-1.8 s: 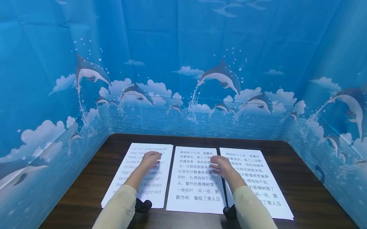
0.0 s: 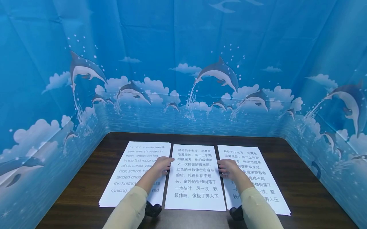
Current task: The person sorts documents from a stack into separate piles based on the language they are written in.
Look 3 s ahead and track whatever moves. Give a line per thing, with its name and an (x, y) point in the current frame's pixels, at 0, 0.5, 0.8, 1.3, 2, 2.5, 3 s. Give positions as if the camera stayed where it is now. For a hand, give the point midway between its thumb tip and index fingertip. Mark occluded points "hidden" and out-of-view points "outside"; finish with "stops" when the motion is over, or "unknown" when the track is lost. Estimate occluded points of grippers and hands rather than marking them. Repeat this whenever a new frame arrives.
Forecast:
sheet of paper with Chinese text: (194, 175) (194, 176) (194, 178) (194, 180) (199, 174) (206, 168) (213, 165)
left hand: (168, 160) (166, 163) (167, 168) (168, 170) (171, 167) (177, 162) (183, 159)
right hand: (215, 163) (215, 163) (213, 167) (213, 170) (219, 165) (226, 161) (233, 159)

